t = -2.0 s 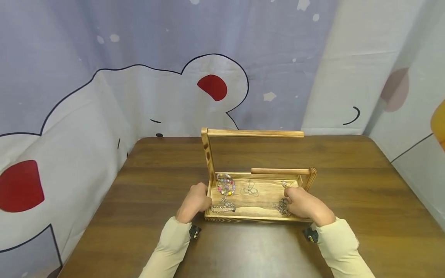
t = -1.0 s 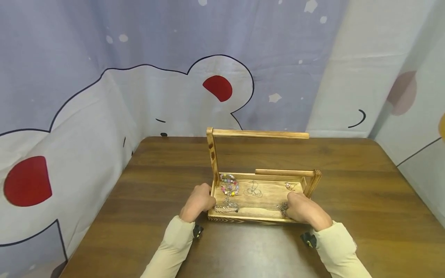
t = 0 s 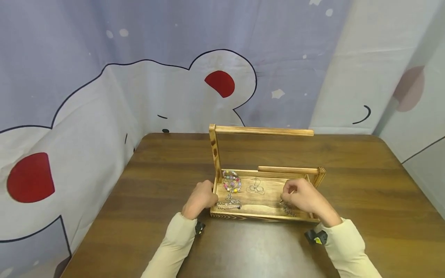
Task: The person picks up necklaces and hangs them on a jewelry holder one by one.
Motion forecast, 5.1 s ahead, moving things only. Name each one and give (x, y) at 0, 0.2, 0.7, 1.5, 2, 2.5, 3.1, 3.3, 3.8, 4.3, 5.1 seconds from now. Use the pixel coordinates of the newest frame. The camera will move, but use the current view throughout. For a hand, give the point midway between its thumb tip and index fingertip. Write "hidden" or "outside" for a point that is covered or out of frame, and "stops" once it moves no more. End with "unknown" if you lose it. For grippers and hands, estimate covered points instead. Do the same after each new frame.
silver chain necklace: (286, 206) (284, 203) (283, 202) (276, 203) (269, 206) (266, 201) (253, 189) (253, 185) (249, 177) (252, 173) (256, 175)
right hand: (281, 196) (278, 192) (273, 187) (266, 191) (260, 189) (257, 180) (252, 164) (250, 160) (248, 153) (251, 148) (260, 148)

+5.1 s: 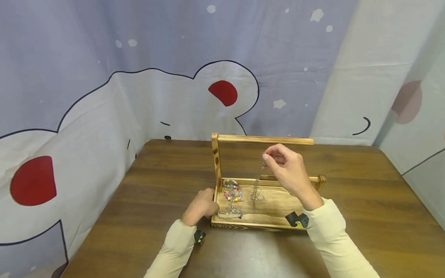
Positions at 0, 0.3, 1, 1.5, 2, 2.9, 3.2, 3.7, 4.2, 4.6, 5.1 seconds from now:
silver chain necklace: (257, 184) (264, 186) (276, 188) (282, 187) (287, 186) (306, 176) (309, 169) (308, 163) (301, 162) (293, 163) (275, 166)
right hand: (261, 156) (269, 156) (284, 157) (292, 157) (299, 157) (314, 147) (314, 143) (312, 136) (302, 135) (292, 137) (276, 139)

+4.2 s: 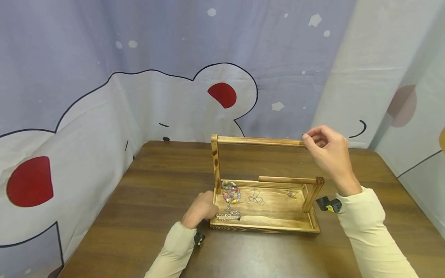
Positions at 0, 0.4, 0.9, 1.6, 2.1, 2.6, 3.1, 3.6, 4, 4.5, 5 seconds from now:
silver chain necklace: (300, 164) (291, 165) (274, 167) (255, 169) (243, 171) (233, 170) (224, 169) (220, 170) (220, 169) (220, 164) (220, 164)
right hand: (301, 137) (291, 139) (275, 141) (255, 143) (241, 145) (229, 146) (220, 146) (216, 148) (217, 155) (223, 174) (248, 203)

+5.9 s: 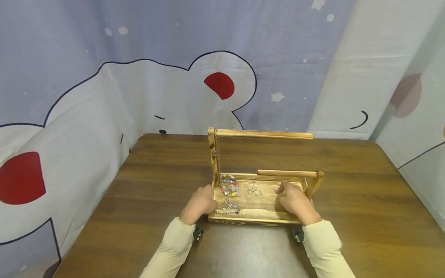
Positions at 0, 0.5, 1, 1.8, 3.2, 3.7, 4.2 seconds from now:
thin gold necklace with pearl pendant: (277, 190) (273, 192) (274, 192) (273, 192) (274, 193) (270, 201) (264, 202)
right hand: (276, 193) (278, 188) (280, 190) (279, 198) (270, 188) (269, 194) (264, 192)

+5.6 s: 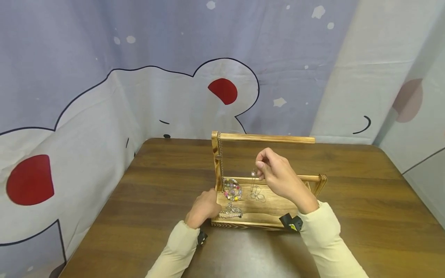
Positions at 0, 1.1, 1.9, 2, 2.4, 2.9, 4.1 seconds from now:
thin gold necklace with pearl pendant: (255, 175) (272, 167) (293, 165) (297, 164) (306, 161) (315, 150) (292, 140)
right hand: (254, 164) (273, 159) (296, 155) (299, 154) (311, 151) (320, 138) (292, 131)

